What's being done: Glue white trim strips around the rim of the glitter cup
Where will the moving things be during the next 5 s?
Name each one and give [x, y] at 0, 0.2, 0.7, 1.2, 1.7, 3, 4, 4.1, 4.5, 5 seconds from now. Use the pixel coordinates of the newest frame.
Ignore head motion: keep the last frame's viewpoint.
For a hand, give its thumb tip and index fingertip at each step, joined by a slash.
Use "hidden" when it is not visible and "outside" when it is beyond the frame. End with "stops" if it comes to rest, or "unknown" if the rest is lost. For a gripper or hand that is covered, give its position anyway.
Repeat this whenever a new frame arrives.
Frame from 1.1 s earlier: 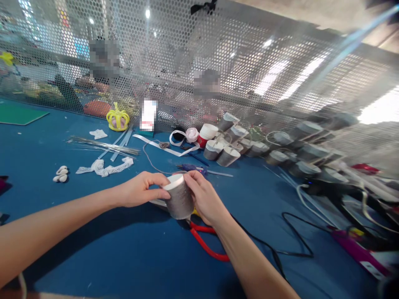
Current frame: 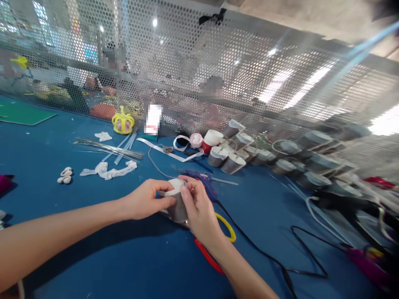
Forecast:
silver glitter cup: [177, 203] [175, 206] [179, 200] [180, 198] [177, 192] stops
blue hot glue gun: [203, 180] [203, 180] [203, 180] [203, 180] [203, 181] [209, 201] [212, 198] [213, 199] [216, 197] [216, 196]
thin trim strip: [155, 167] [155, 169] [155, 167] [147, 167] [150, 162] stops
left hand: [174, 201]/[174, 205] [177, 201]/[175, 205] [171, 197]/[170, 203] [173, 195]/[170, 202] [170, 190]/[171, 195] [168, 189]/[165, 197] stops
right hand: [184, 189]/[182, 192] [181, 190]/[180, 190] [179, 182]/[180, 185] [147, 146]/[153, 150] [205, 188]/[215, 193] [207, 205]/[204, 207] [207, 205]/[204, 207] [207, 205]/[206, 208] [211, 203]/[207, 211] [212, 200]/[208, 210]

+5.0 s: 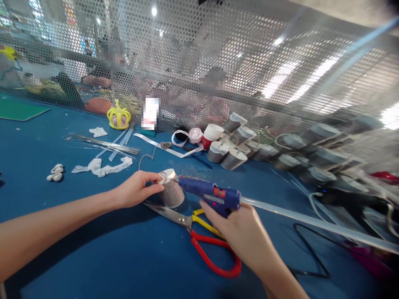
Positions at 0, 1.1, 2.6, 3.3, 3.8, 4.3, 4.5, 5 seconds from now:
blue hot glue gun: [213, 194] [211, 195] [213, 191] [213, 186] [213, 171] [192, 172] [192, 173] [195, 179]
thin trim strip: [145, 155] [144, 156] [143, 156] [143, 156] [142, 156] [140, 156] [140, 156] [148, 164]
left hand: [163, 186]/[162, 192] [163, 186]/[161, 192] [161, 187]/[159, 192] [161, 187]/[161, 191] [163, 189]/[161, 193] [163, 194]/[164, 197] [163, 196]/[165, 199] [164, 187]/[164, 192]
right hand: [208, 197]/[204, 208] [206, 200]/[206, 212] [202, 199]/[217, 216] [203, 194]/[214, 207] [208, 175]/[212, 183] [195, 167]/[198, 169] [168, 171]/[169, 182] [194, 172]/[191, 174]

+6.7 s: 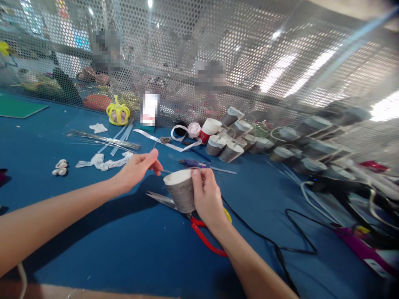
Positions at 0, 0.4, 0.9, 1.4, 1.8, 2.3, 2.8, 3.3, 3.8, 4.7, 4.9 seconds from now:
silver glitter cup: [181, 191] [175, 194] [176, 195] [176, 191] [177, 189] [174, 183] [172, 179] stops
blue hot glue gun: [197, 164] [197, 164] [197, 164] [197, 164] [197, 164] [197, 164] [212, 156] [212, 183] [207, 184] [210, 183] [210, 181]
thin trim strip: [156, 163] [152, 163] [151, 163] [150, 161] [166, 149] [144, 153] stops
left hand: [160, 154]/[161, 171] [176, 196]/[173, 195] [175, 197]/[172, 196] [172, 190]/[169, 195] [171, 189]/[167, 195] [168, 182]/[164, 186] [166, 179]/[163, 185] [166, 177]/[163, 182] stops
right hand: [195, 172]/[193, 177] [182, 181]/[181, 179] [183, 179]/[181, 177] [183, 176]/[183, 178] [160, 137]/[160, 141] [195, 156]/[201, 161] [207, 170]/[211, 167] [203, 193]/[199, 191] stops

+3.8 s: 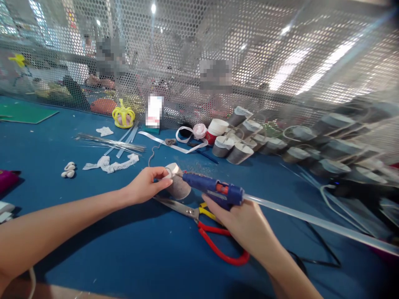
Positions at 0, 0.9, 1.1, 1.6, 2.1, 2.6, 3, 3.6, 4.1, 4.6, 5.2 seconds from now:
silver glitter cup: [178, 182] [178, 183] [178, 182] [178, 183] [178, 183] [179, 183] [179, 182] [177, 179] [175, 181] [182, 187] [185, 196]
blue hot glue gun: [216, 189] [218, 187] [219, 185] [220, 184] [220, 183] [220, 181] [219, 173] [206, 174] [209, 175] [213, 178] [213, 178]
thin trim strip: [151, 156] [151, 157] [151, 156] [151, 156] [151, 156] [152, 156] [152, 155] [150, 154] [150, 157] [158, 157] [160, 160]
left hand: [171, 180]/[168, 186] [171, 180]/[166, 186] [171, 181]/[165, 186] [171, 181]/[166, 186] [170, 181]/[166, 185] [171, 183]/[167, 187] [170, 181]/[166, 186] [170, 181]/[168, 185] [172, 187]/[174, 190] [175, 183]/[174, 188] [177, 190]/[175, 194]
right hand: [208, 194]/[206, 198] [210, 193]/[208, 199] [211, 196]/[206, 196] [212, 189]/[212, 197] [212, 190]/[212, 199] [208, 187]/[220, 205] [211, 180]/[215, 185] [211, 174]/[215, 173] [174, 169]/[174, 180] [195, 168]/[193, 167] [194, 173]/[193, 176]

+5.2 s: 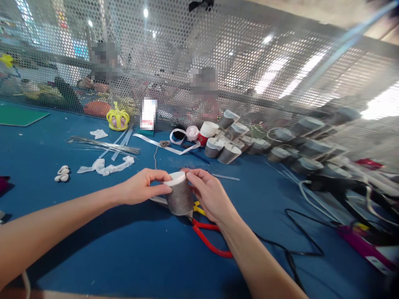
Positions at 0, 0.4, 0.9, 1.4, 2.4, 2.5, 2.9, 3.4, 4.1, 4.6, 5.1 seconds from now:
silver glitter cup: [179, 194] [181, 196] [175, 199] [176, 196] [179, 198] [180, 201] [181, 197] [176, 186] [174, 185] stops
blue hot glue gun: [193, 170] [193, 170] [193, 170] [193, 170] [193, 170] [193, 170] [193, 170] [201, 175] [219, 175] [208, 188] [205, 190]
thin trim strip: [155, 161] [156, 162] [160, 165] [160, 164] [161, 163] [163, 162] [144, 162] [155, 158] stops
left hand: [172, 189]/[170, 193] [171, 189]/[169, 194] [178, 197]/[176, 197] [173, 194]/[172, 198] [172, 193]/[168, 200] [174, 195]/[169, 201] [175, 190]/[167, 194] [168, 184]/[164, 191] [167, 182]/[166, 188] [167, 181]/[168, 187] [167, 182]/[165, 190]
right hand: [187, 172]/[186, 175] [188, 172]/[188, 178] [180, 183]/[181, 184] [181, 182]/[181, 186] [177, 169]/[180, 172] [170, 160]/[172, 161] [151, 146]/[159, 152] [206, 183]/[210, 187] [208, 188]/[204, 188] [201, 192]/[201, 198] [199, 193]/[201, 199]

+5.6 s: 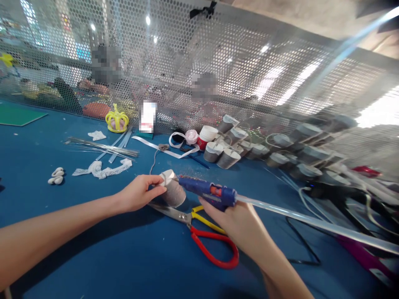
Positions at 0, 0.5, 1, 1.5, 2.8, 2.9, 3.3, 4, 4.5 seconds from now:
silver glitter cup: [173, 189] [173, 190] [173, 190] [173, 191] [172, 190] [173, 192] [172, 191] [178, 199] [181, 205]
blue hot glue gun: [210, 192] [210, 194] [214, 190] [213, 191] [197, 179] [191, 178] [191, 178] [191, 178] hidden
thin trim strip: [154, 163] [154, 163] [155, 163] [155, 163] [152, 160] [152, 161] [155, 162] [169, 170] [169, 170]
left hand: [165, 188]/[159, 195] [164, 188]/[157, 195] [164, 188]/[159, 195] [164, 188]/[158, 195] [166, 191]/[163, 197] [166, 193]/[164, 198] [166, 196]/[167, 200] [169, 196]/[169, 199] [171, 200]/[170, 206]
right hand: [202, 199]/[204, 208] [206, 199]/[202, 203] [207, 197]/[203, 202] [204, 198]/[205, 205] [203, 176]/[207, 183] [200, 173]/[196, 177] [171, 178]/[170, 187] [191, 177]/[190, 183] [190, 177]/[189, 183]

